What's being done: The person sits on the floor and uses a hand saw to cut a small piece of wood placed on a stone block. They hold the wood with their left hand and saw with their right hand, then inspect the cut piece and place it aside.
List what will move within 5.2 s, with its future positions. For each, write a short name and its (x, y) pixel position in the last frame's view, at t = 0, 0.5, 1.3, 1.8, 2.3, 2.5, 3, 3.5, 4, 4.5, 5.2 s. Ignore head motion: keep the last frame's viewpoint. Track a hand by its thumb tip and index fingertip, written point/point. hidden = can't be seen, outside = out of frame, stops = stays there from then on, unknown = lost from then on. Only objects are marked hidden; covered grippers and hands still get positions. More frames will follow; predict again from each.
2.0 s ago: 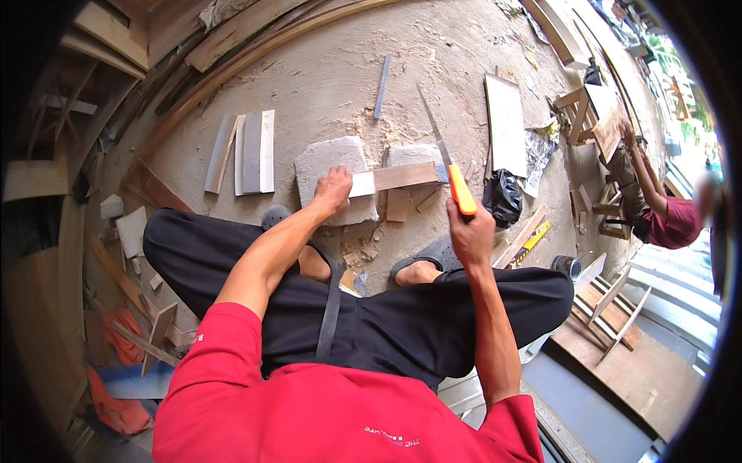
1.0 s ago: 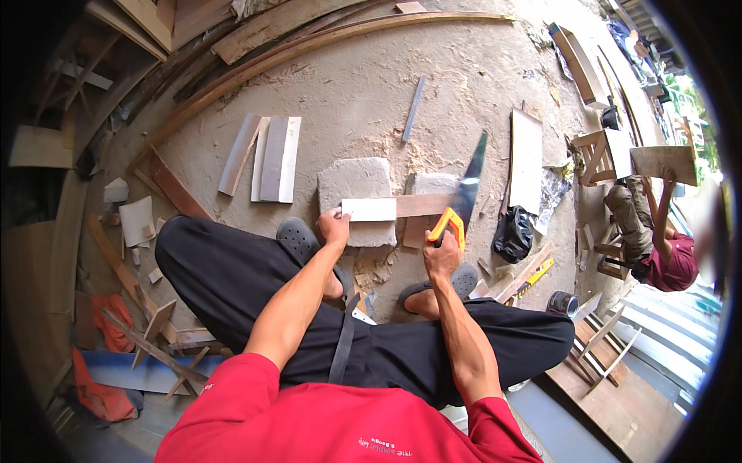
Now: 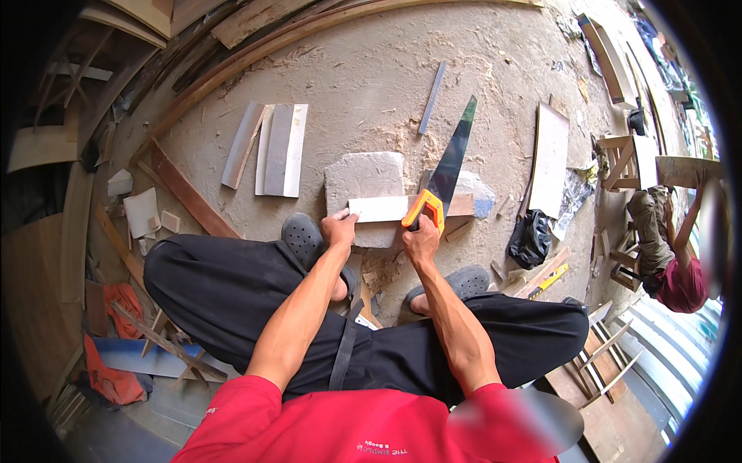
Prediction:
hand saw with orange and yellow handle: (442, 182) (443, 181) (440, 176) (437, 175) (441, 182) (417, 211) (403, 229) (406, 228) (406, 232) (417, 229) (429, 233)
small white wood piece: (378, 210) (379, 209) (373, 208) (370, 205) (370, 204) (367, 202) (365, 201) (363, 207) (365, 207) (368, 204) (371, 206)
left hand: (358, 215)/(348, 210) (358, 215)/(349, 208) (351, 215)/(343, 200) (381, 220)/(394, 206) (381, 221)/(392, 204) (378, 214)/(390, 201) (374, 214)/(389, 201) (374, 219)/(388, 205) (375, 219)/(390, 205) (384, 216)/(393, 203) (384, 219)/(392, 206)
right hand: (409, 227)/(414, 224) (408, 224)/(413, 220) (405, 223)/(407, 218) (403, 222)/(403, 215) (422, 228)/(429, 225) (412, 251)/(416, 248) (400, 277)/(404, 276) (407, 269)/(416, 258) (410, 273)/(417, 262) (421, 274)/(427, 266) (433, 281)/(439, 274)

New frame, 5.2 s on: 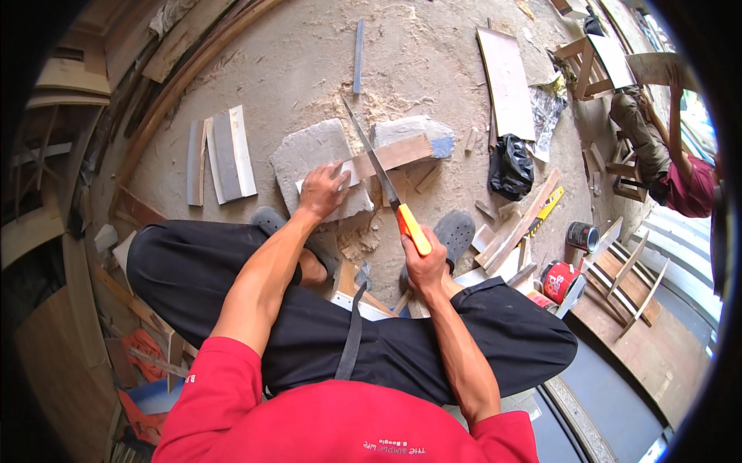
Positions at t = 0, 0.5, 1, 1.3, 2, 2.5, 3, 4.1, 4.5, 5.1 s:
hand saw with orange and yellow handle: (387, 188) (374, 196) (368, 200) (369, 197) (372, 206) (433, 218) (482, 205) (493, 179) (496, 184) (517, 192)
small white wood piece: (327, 179) (322, 185) (319, 179) (319, 179) (319, 178) (337, 176) (370, 222) (366, 234) stops
left hand: (345, 189)/(348, 173) (352, 183)/(346, 163) (338, 161)/(338, 157) (337, 160)/(338, 156) (341, 157)/(339, 155) (348, 168)/(335, 153) (370, 236)/(368, 204) (339, 176)/(318, 151) (375, 177)/(368, 124) (382, 172)/(384, 128)
right hand: (406, 236)/(411, 227) (393, 242)/(398, 230) (384, 251)/(390, 236) (383, 252)/(389, 236) (387, 254)/(392, 241) (447, 277)/(452, 265) (486, 255)/(487, 247) (499, 229)/(499, 222) (499, 236)/(499, 230) (512, 239)/(510, 240)

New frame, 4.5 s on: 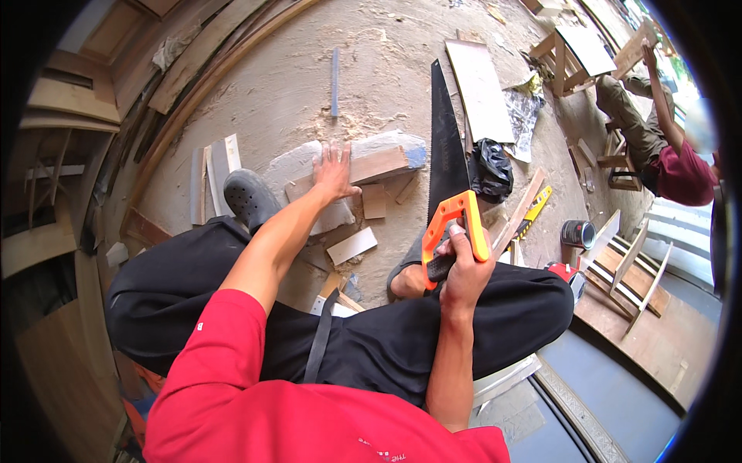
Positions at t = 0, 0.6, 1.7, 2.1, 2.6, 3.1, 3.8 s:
hand saw with orange and yellow handle: (449, 179) (471, 184) (422, 200) (393, 197) (379, 214) (355, 198) (364, 204)
long brown wood strip: (350, 172) (355, 175) (356, 187) (356, 185) (359, 182) stops
left hand: (357, 193)/(347, 143) (363, 187)/(362, 146) (341, 202)/(333, 170) (339, 198)/(342, 179) (339, 192)/(345, 177) (342, 201)/(325, 170) (347, 215)/(351, 201)
right hand: (457, 229)/(458, 223) (471, 231)/(471, 233) (433, 242)/(436, 240) (409, 241)/(414, 237) (390, 259)/(395, 266) (360, 239)/(368, 245) (363, 242)/(371, 250)

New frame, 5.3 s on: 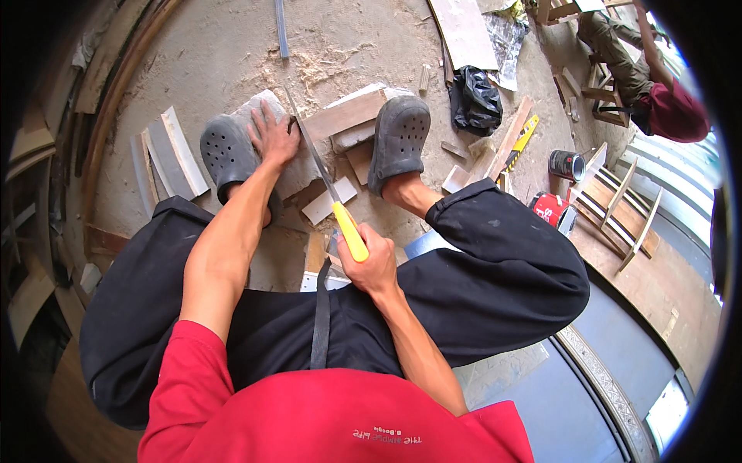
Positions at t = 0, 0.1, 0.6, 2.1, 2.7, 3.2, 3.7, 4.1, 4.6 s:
hand saw with orange and yellow handle: (329, 185) (325, 176) (331, 177) (322, 158) (337, 187) (336, 200) (332, 175) (326, 184) (349, 183)
left hand: (296, 125)/(290, 119) (299, 125)/(290, 115) (304, 124)/(280, 101) (300, 146)/(297, 121) (289, 142)/(295, 125) (289, 145)/(300, 122) (292, 146)/(304, 122) (291, 146)/(299, 125) (305, 131)/(300, 123)
right hand: (341, 235)/(355, 243) (341, 224)/(354, 233) (346, 226)/(358, 234) (336, 200)/(349, 211) (363, 236)/(378, 249) (355, 251)/(369, 261) (356, 225)/(364, 231) (349, 239)/(362, 248) (364, 241)/(376, 248)

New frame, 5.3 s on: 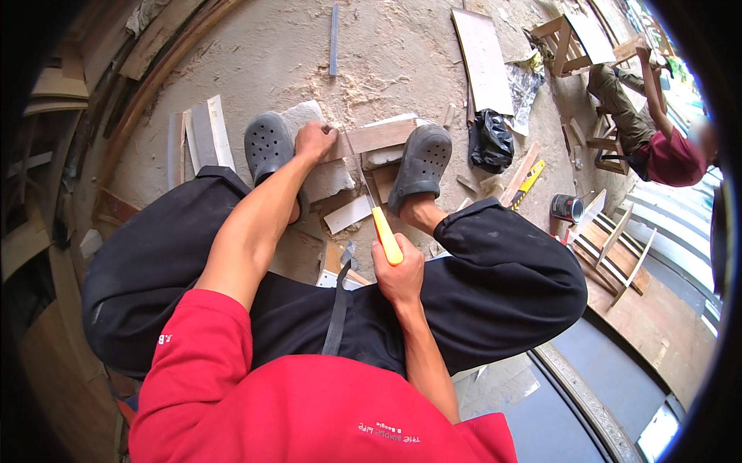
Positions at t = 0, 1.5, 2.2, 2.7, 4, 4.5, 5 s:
hand saw with orange and yellow handle: (369, 192) (362, 184) (360, 176) (363, 175) (362, 182) (372, 198) (364, 178)
left hand: (335, 131)/(331, 131) (337, 134)/(332, 133) (337, 152)/(330, 128) (340, 157)/(333, 129) (336, 172)/(329, 132) (343, 179)/(331, 130) (341, 179)/(331, 130)
right hand: (377, 242)/(387, 254) (373, 231)/(381, 240) (373, 221)/(380, 232) (374, 210)/(379, 220) (377, 228)/(383, 235) (382, 244)/(390, 253) (377, 225)/(384, 233)

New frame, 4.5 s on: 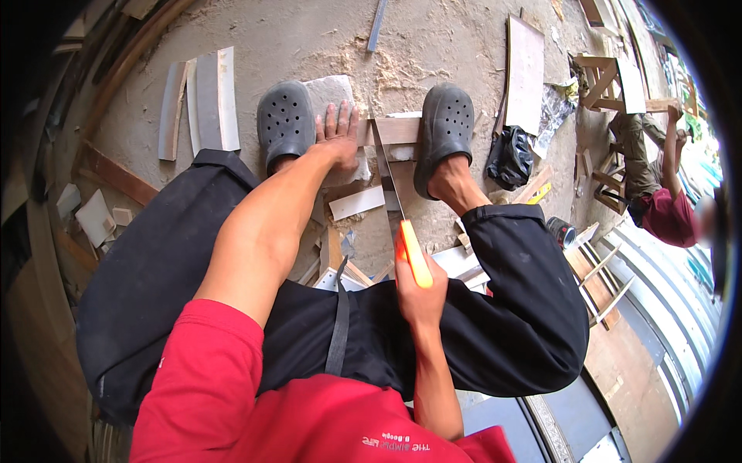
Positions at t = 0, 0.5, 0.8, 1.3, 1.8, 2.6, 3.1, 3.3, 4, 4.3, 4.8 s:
hand saw with orange and yellow handle: (397, 206) (390, 180) (395, 180) (389, 192) (400, 219) (385, 182) (387, 207) (389, 190) (392, 199) (398, 218) (390, 189)
right hand: (401, 258)/(405, 266) (396, 234)/(400, 242) (405, 234)/(408, 241) (397, 247)/(401, 252) (401, 269)/(403, 273) (386, 230)/(391, 238) (393, 264)/(397, 270) (393, 248)/(395, 248) (396, 249)/(398, 252) (399, 270)/(403, 277) (398, 247)/(403, 255)

